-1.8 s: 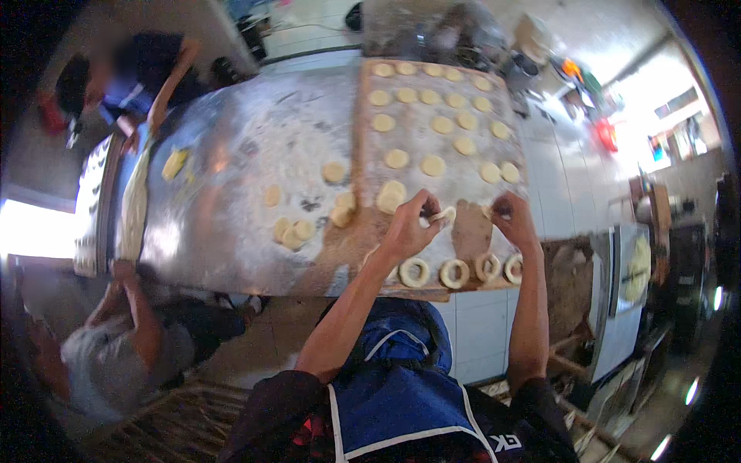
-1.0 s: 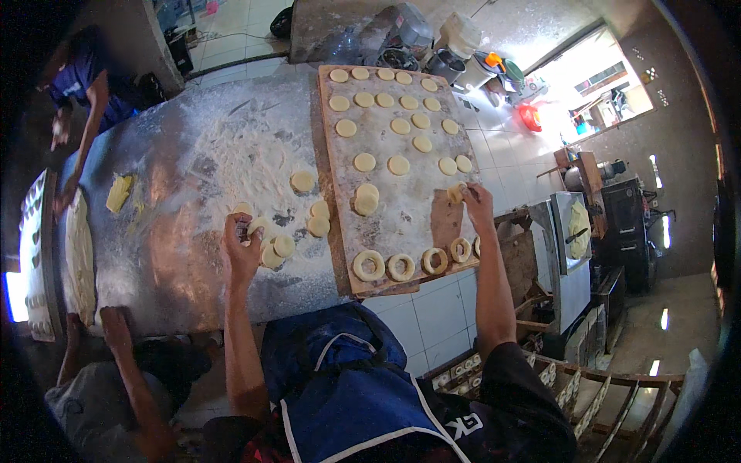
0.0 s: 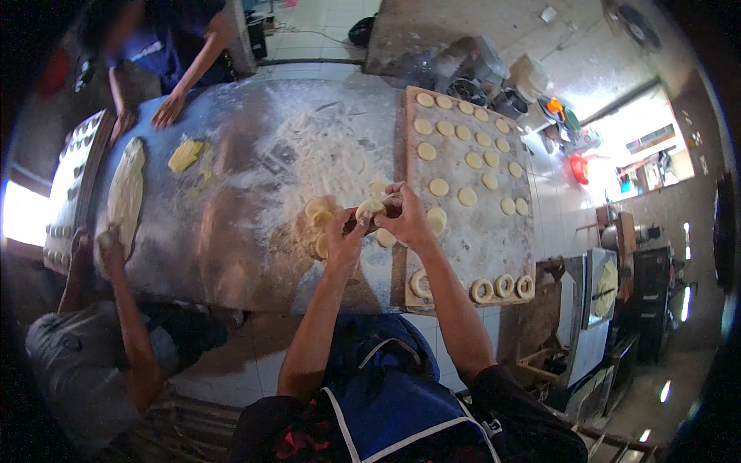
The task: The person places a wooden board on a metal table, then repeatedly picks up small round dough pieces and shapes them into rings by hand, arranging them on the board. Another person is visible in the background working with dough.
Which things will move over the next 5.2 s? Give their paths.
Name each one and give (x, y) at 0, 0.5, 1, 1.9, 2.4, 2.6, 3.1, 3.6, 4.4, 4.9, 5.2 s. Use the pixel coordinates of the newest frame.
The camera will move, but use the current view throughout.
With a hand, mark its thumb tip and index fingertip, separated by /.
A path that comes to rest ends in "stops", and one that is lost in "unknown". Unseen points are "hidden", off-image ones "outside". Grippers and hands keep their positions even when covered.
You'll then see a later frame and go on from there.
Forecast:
round dough piece: (370, 210) (425, 224) (490, 236) (534, 260) (524, 257) stops
round dough piece: (434, 227) (434, 227) (434, 227) (434, 227) (434, 227) (434, 227) (422, 239) (344, 221) stops
round dough piece: (437, 215) (437, 215) (437, 215) (437, 215) (437, 215) (437, 215) (431, 224) (352, 200) (406, 227) (452, 232) (476, 242)
left hand: (367, 215)/(368, 209) (421, 230)/(418, 215) (478, 215)/(481, 227) (528, 246)/(518, 238) (523, 253)/(519, 242) (495, 241)/(491, 231) (416, 245)/(412, 226) (347, 242)/(342, 231) (400, 228)/(396, 215) (427, 206)/(439, 213) (459, 221)/(461, 232)
right hand: (375, 218)/(386, 194) (438, 211)/(430, 213) (500, 222)/(485, 244) (537, 261)/(532, 257) (526, 268)/(529, 258) (511, 252)/(514, 239) (430, 225)/(433, 216) (359, 200)/(364, 193) (416, 206)/(407, 211) (466, 217)/(447, 234) (489, 229)/(474, 242)

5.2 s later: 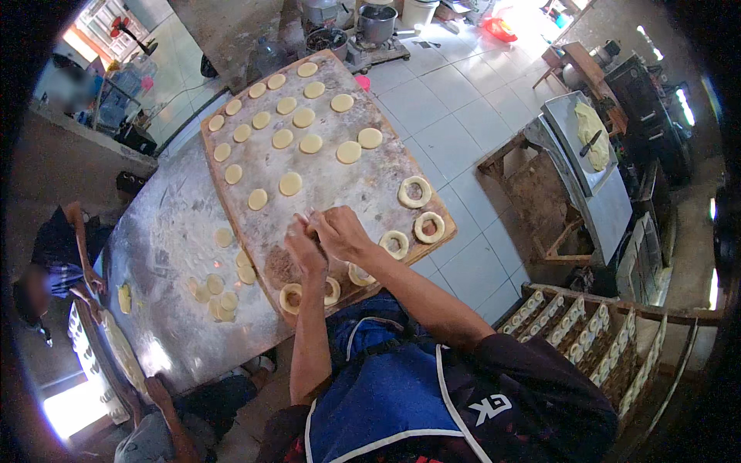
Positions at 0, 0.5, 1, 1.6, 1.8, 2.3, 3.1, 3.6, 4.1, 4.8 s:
round dough piece: (313, 230) (364, 218) (374, 210) stops
round dough piece: (247, 274) (247, 274) (247, 274) (249, 277) (241, 286) (220, 306) (252, 274) (300, 251) (337, 237) (341, 234)
left hand: (293, 217)/(307, 222) (351, 200)/(349, 208) (359, 201)/(351, 196) (259, 278)/(244, 275) (243, 285)/(242, 280) (224, 305)/(220, 293) (237, 265)/(240, 251) (280, 236)/(295, 239) (324, 216)/(329, 232) (326, 232)/(323, 222)
right hand: (309, 212)/(315, 230) (361, 212)/(371, 220) (392, 219)/(396, 194) (315, 254)/(308, 240) (251, 287)/(247, 273) (224, 308)/(217, 292) (242, 264)/(264, 270) (296, 240)/(310, 249) (329, 231)/(345, 242) (365, 248)/(363, 215)

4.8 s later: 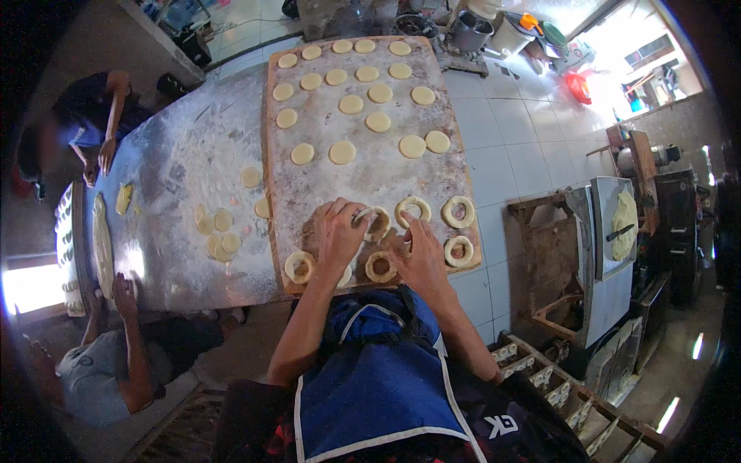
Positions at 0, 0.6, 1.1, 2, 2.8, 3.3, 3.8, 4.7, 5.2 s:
round dough piece: (223, 220) (223, 220) (223, 220) (223, 220) (223, 220) (223, 220) (225, 217) (245, 227) (282, 214)
round dough piece: (263, 207) (264, 212) (236, 228) (281, 218) (323, 230) (331, 224) stops
left hand: (359, 214)/(360, 204) (256, 239)/(249, 231) (236, 231)/(242, 220) (260, 202)/(278, 200) (301, 214)/(320, 218) (312, 214)/(309, 207) (224, 224)/(212, 221) (244, 233)/(236, 214) (250, 205)/(269, 202)
right hand: (393, 247)/(404, 214) (272, 208)/(274, 198) (243, 230)/(250, 212) (289, 202)/(296, 220) (326, 219)/(334, 231) (355, 227)/(360, 201) (313, 244)/(307, 226) (239, 213)/(236, 198) (281, 198)/(285, 215)

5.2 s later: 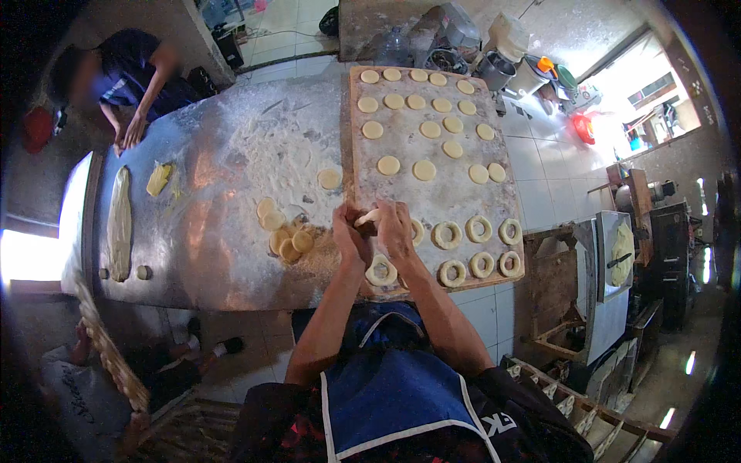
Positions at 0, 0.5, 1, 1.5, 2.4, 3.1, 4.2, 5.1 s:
round dough piece: (366, 218) (394, 238) (377, 252) (376, 237) stops
round dough piece: (388, 164) (388, 164) (388, 164) (387, 164) (281, 197) stops
round dough piece: (425, 170) (425, 170) (425, 170) (419, 168) (316, 213) hidden (375, 197) (370, 198)
round dough piece: (330, 178) (330, 178) (330, 178) (330, 178) (330, 178) (330, 178) (330, 178) (311, 195)
left hand: (332, 204)/(352, 204) (369, 220)/(384, 221) (339, 231)/(343, 226) (388, 169)/(383, 156) (319, 217)/(322, 211) (349, 199)/(350, 202) (349, 186)/(344, 187) (305, 199)/(307, 190)
right hand: (381, 201)/(375, 218) (401, 224)/(402, 242) (377, 254)/(383, 244) (422, 177)/(418, 166) (326, 217)/(336, 198) (368, 185)/(362, 210) (388, 203)/(397, 183) (317, 199)/(326, 175)

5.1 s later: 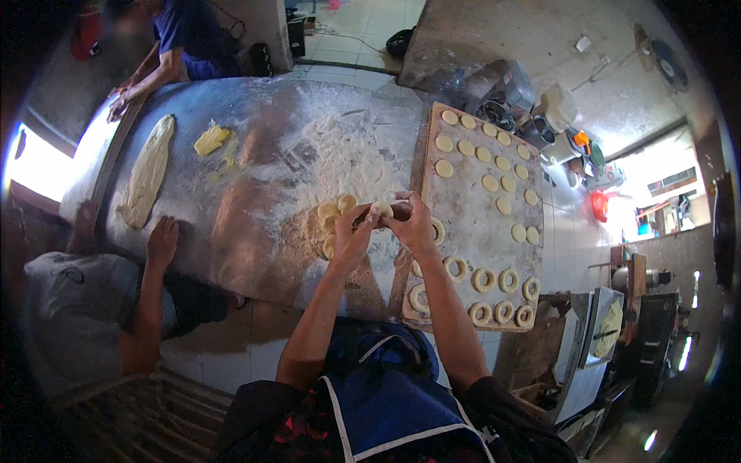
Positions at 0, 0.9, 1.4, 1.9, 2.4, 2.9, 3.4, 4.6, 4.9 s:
round dough piece: (381, 212) (381, 225) (417, 236) (459, 235) stops
round dough piece: (358, 251) (358, 251) (358, 251) (358, 251) (358, 251) (369, 243) (364, 245) (458, 246) (477, 246)
left hand: (374, 214)/(375, 205) (365, 210)/(373, 219) (403, 215)/(411, 224) (432, 220)/(428, 203) (428, 230)/(426, 215) (364, 244)/(356, 236) (363, 248)/(357, 232) (436, 209)/(439, 217) (464, 226)/(459, 221)
right hand: (384, 217)/(396, 197) (397, 210)/(389, 232) (425, 227)/(420, 240) (463, 240)/(466, 233) (465, 241)/(471, 229) (376, 251)/(377, 239) (368, 249)/(373, 218) (457, 230)/(453, 243) (490, 234)/(479, 244)

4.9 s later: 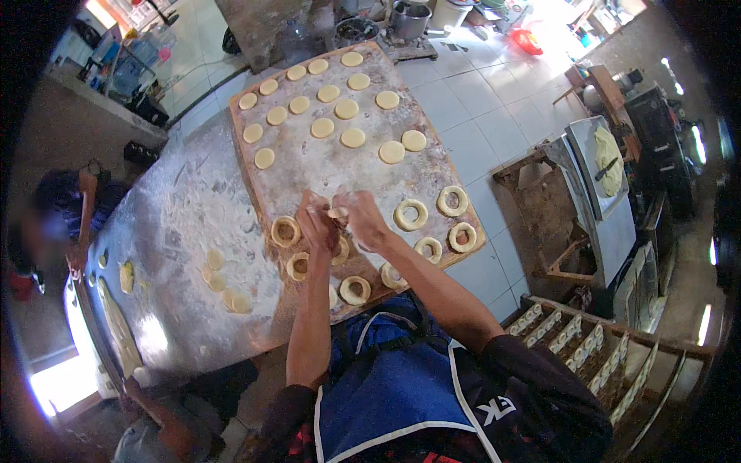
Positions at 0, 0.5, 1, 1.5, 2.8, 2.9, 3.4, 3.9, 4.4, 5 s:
round dough piece: (336, 213) (357, 198) stops
round dough piece: (391, 152) (388, 151) (395, 157) (232, 238) (237, 245) (255, 246) (318, 210) (378, 192) (396, 178) (391, 180)
round dough piece: (413, 140) (413, 140) (413, 140) (413, 140) (413, 140) (413, 140) (413, 140) (413, 140) (414, 137) (256, 237)
left hand: (315, 199)/(314, 193) (344, 191)/(337, 182) (260, 258)/(253, 251) (212, 310)/(208, 305) (239, 242)/(241, 238) (236, 235)/(248, 233) (290, 202)/(306, 202) (364, 176)/(358, 170) (386, 174)/(381, 165) (231, 290)/(230, 288)
right hand: (332, 196)/(336, 209) (387, 179)/(389, 149) (396, 157)/(399, 146) (238, 244)/(238, 232) (246, 231)/(264, 245) (251, 227)/(270, 241) (320, 188)/(331, 209) (395, 177)/(388, 182) (412, 154)/(409, 136) (260, 237)/(257, 222)

